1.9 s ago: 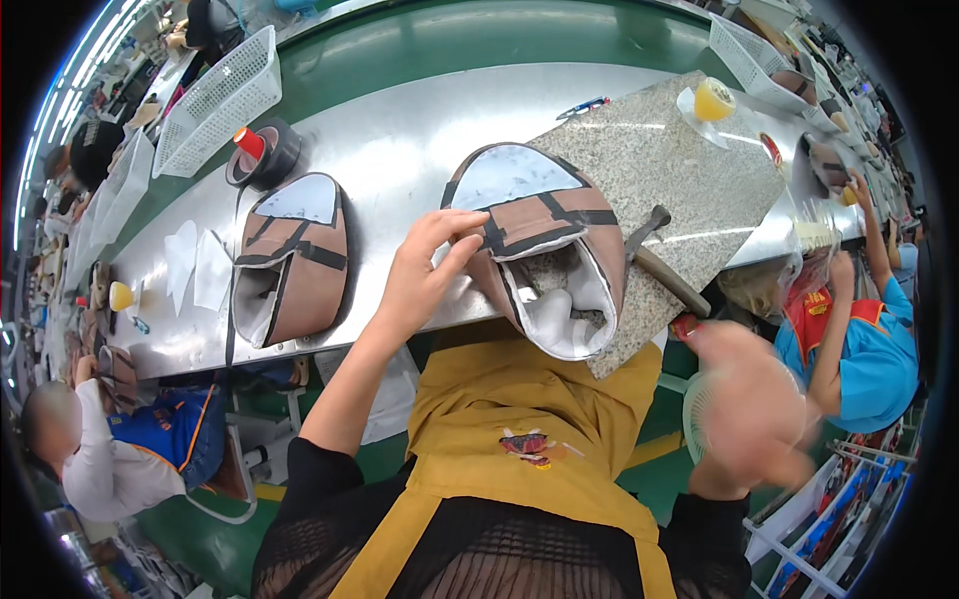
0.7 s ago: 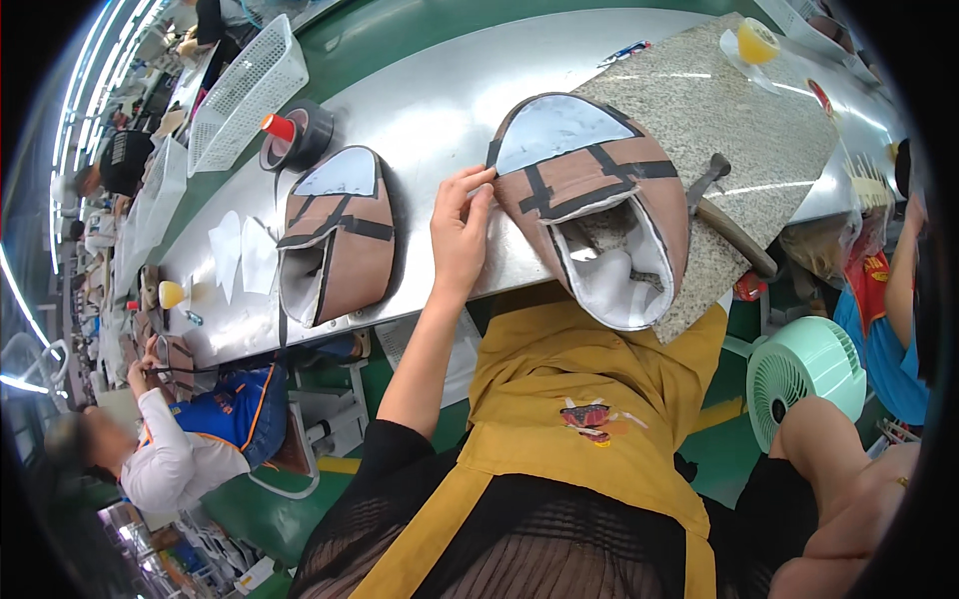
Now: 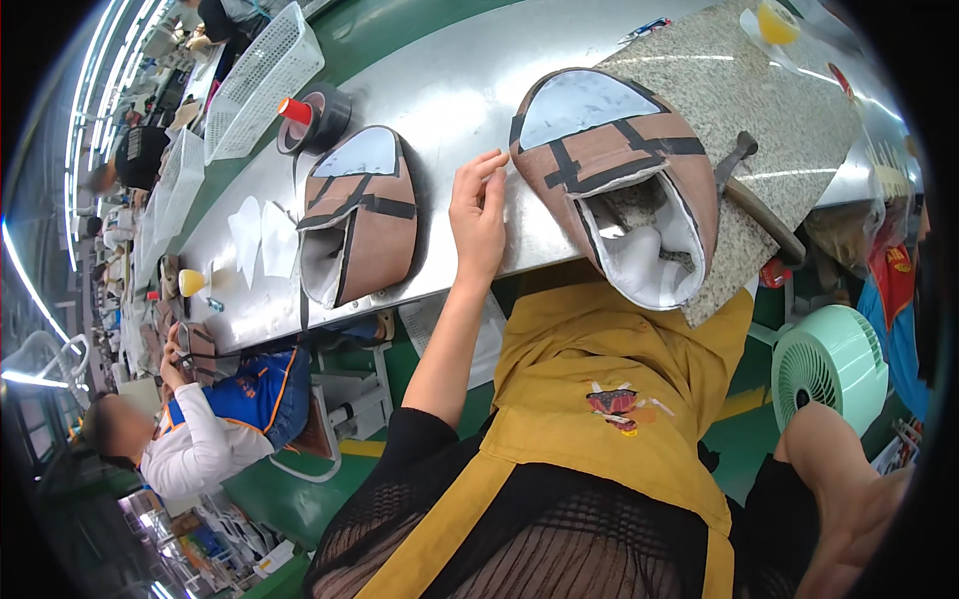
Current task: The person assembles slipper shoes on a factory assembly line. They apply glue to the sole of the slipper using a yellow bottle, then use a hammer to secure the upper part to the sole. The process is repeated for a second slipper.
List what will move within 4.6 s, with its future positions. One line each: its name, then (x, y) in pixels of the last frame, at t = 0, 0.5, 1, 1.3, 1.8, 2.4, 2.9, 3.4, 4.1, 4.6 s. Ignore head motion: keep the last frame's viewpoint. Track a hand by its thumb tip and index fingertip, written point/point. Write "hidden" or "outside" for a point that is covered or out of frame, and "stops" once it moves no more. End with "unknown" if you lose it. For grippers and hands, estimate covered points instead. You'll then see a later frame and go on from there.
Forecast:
brown slipper upper with pale toe: (617, 183) (617, 183) (614, 186) (589, 54) outside stops
brown slipper upper with pale toe: (360, 217) (360, 217) (360, 217) (360, 217) (360, 217) (357, 207) (457, 151) (686, 136) (659, 169) (659, 169)
dark metal hammer: (746, 199) (746, 199) (746, 199) (754, 183) (742, 177) (787, 138) (808, 130) (810, 121) stops
left hand: (500, 172)/(506, 156) (513, 198)/(510, 172) (623, 297)/(652, 270) outside outside (381, 250)/(350, 221) (418, 210)/(409, 160) (715, 66)/(707, 65) (732, 55)/(744, 52) (732, 36)/(733, 34)

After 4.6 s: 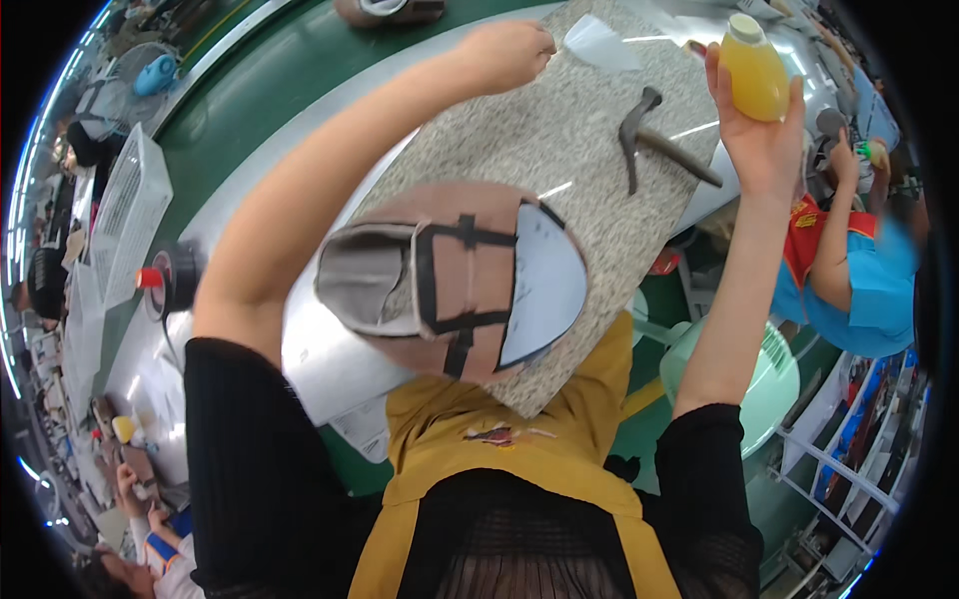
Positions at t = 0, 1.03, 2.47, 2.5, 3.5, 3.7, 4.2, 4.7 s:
brown slipper upper with pale toe: (454, 282) (476, 298) (491, 295) stops
yellow glue bottle: (754, 70) (540, 226) (569, 213) (576, 219) (558, 304) (571, 318) (575, 346) (564, 333)
left hand: (536, 65)/(540, 58) (488, 301)/(482, 253) stops
right hand: (782, 77)/(726, 41) (522, 238)/(544, 170) (556, 228)/(557, 161) (563, 232)/(564, 165) (548, 322)/(545, 250) (559, 328)/(560, 249) (568, 351)/(569, 278) (556, 351)/(551, 272)

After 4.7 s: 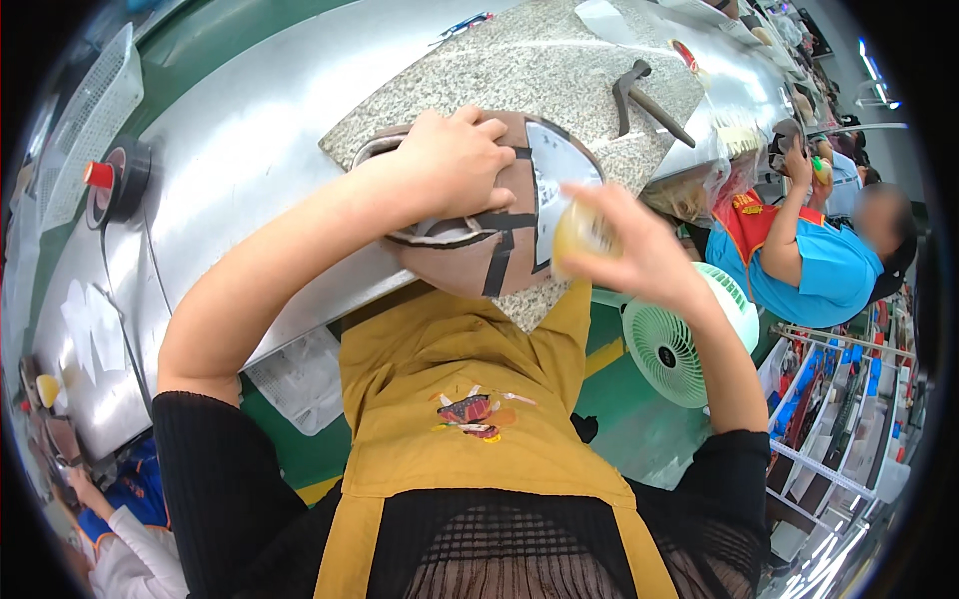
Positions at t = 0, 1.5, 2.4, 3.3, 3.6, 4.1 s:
brown slipper upper with pale toe: (491, 207) (474, 102) (479, 204) (546, 238) (548, 254) (534, 266)
yellow glue bottle: (584, 235) (620, 8) stops
left hand: (502, 204)/(494, 161) (405, 120)/(396, 99) (317, 130)/(366, 118) (367, 143)/(429, 166) (354, 158)/(396, 201) (340, 177)/(388, 202)
right hand: (574, 254)/(572, 180) (670, 82)/(654, 50) (554, 214)/(564, 180) (646, 286)/(655, 289) (629, 298)/(655, 283) (656, 283)/(675, 270)

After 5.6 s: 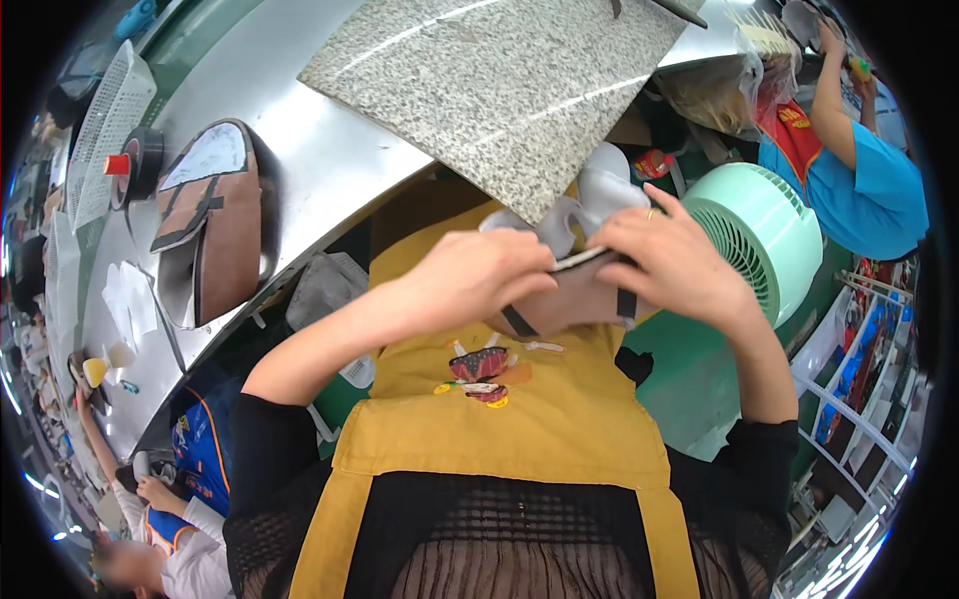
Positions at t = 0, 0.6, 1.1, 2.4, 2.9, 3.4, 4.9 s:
brown slipper upper with pale toe: (569, 285) (553, 270) (570, 225) (574, 221) (582, 224) (573, 233) (564, 221)
dark metal hammer: (668, 6) (668, 6) (668, 6) outside (675, 95) (648, 193) (643, 180)
left hand: (543, 285)/(536, 267) (525, 247)/(527, 225) (552, 184)/(550, 179) (550, 188)/(564, 176) (542, 204)/(565, 187) (544, 205)/(553, 190) (518, 198)/(539, 181)
right hand: (606, 276)/(603, 247) (565, 232)/(567, 223) (589, 182)/(592, 172) (641, 1)/outside (672, 122)/(659, 114) (648, 219)/(619, 172) (623, 229)/(597, 171)

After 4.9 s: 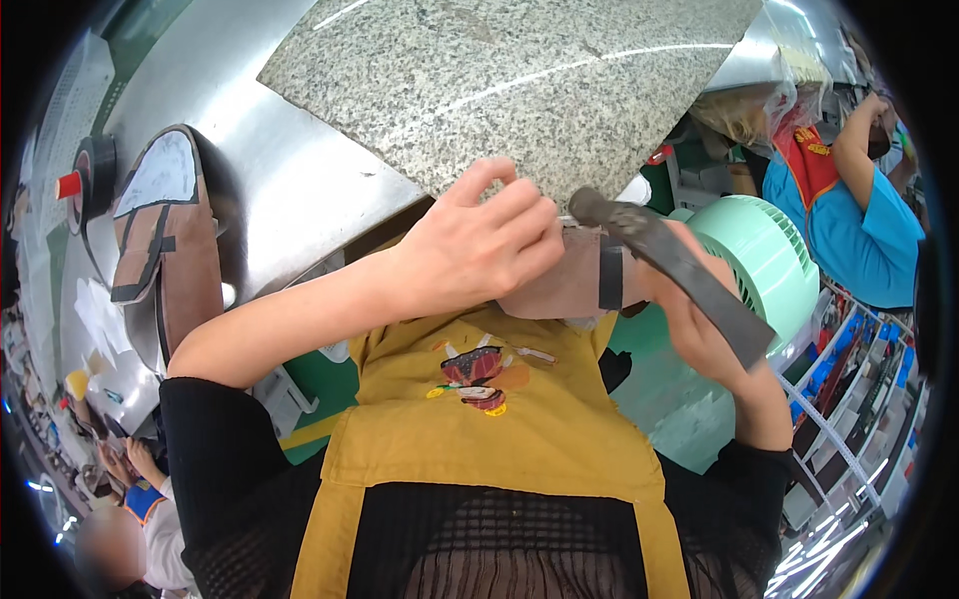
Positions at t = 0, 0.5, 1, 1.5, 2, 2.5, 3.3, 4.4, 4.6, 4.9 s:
brown slipper upper with pale toe: (572, 276) (565, 275) (554, 276) (555, 275) (541, 280) (553, 275) (555, 285) (548, 283) (534, 286) (546, 286)
dark metal hammer: (671, 267) (661, 277) (636, 279) (644, 269) (607, 290) (637, 257) (655, 286) (651, 279) (598, 304) (630, 286)
left hand: (524, 240)/(551, 226) (506, 238)/(534, 225) (491, 240)/(519, 226) (487, 242)/(511, 231) (479, 238)/(500, 227) (479, 244)/(497, 232) (514, 240)/(529, 232) (496, 253)/(517, 245) (497, 243)/(509, 235) (490, 245)/(502, 241)
right hand: (635, 302)/(621, 234) (639, 302)/(616, 228) (619, 279)/(601, 236) (616, 274)/(595, 235) (600, 294)/(576, 240) (593, 286)/(569, 237) (635, 279)/(627, 266) (618, 306)/(602, 251) (597, 298)/(587, 267) (600, 287)/(590, 259)

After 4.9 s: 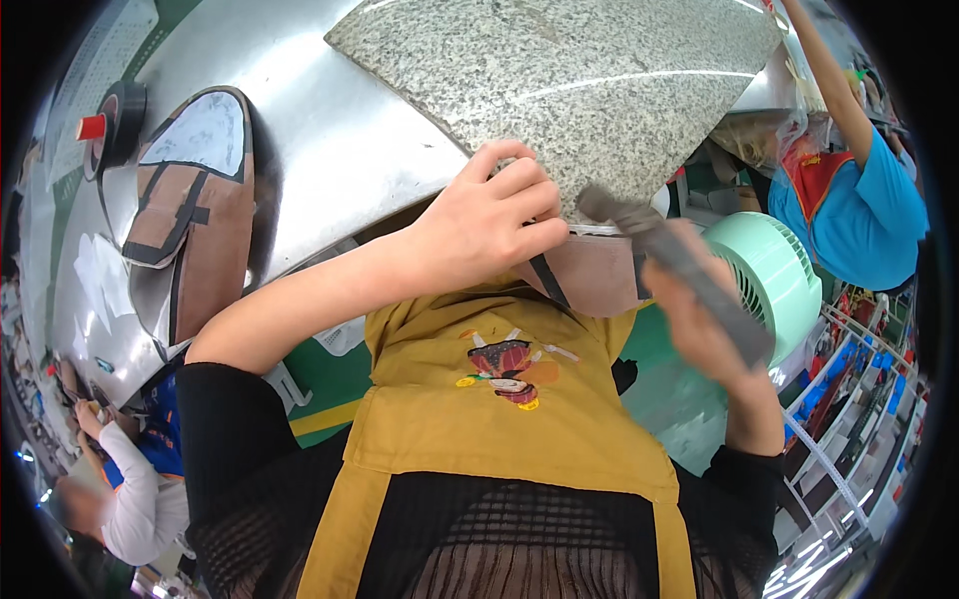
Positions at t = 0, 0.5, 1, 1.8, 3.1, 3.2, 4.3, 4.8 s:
dark metal hammer: (677, 264) (709, 264) (679, 286) (663, 288) (692, 263) (697, 261) (665, 285) (701, 278)
left hand: (532, 231)/(547, 226) (584, 234)/(590, 227) (553, 245)/(580, 231) (539, 239)/(565, 224) (547, 236)/(555, 225) (549, 236)/(558, 226) (550, 241)/(570, 229) (542, 247)/(564, 239)
right hand: (642, 271)/(633, 246) (681, 272)/(669, 241) (666, 280)/(656, 263) (649, 303)/(632, 250) (667, 266)/(653, 263) (677, 261)/(662, 263) (645, 300)/(637, 250) (656, 305)/(648, 249)

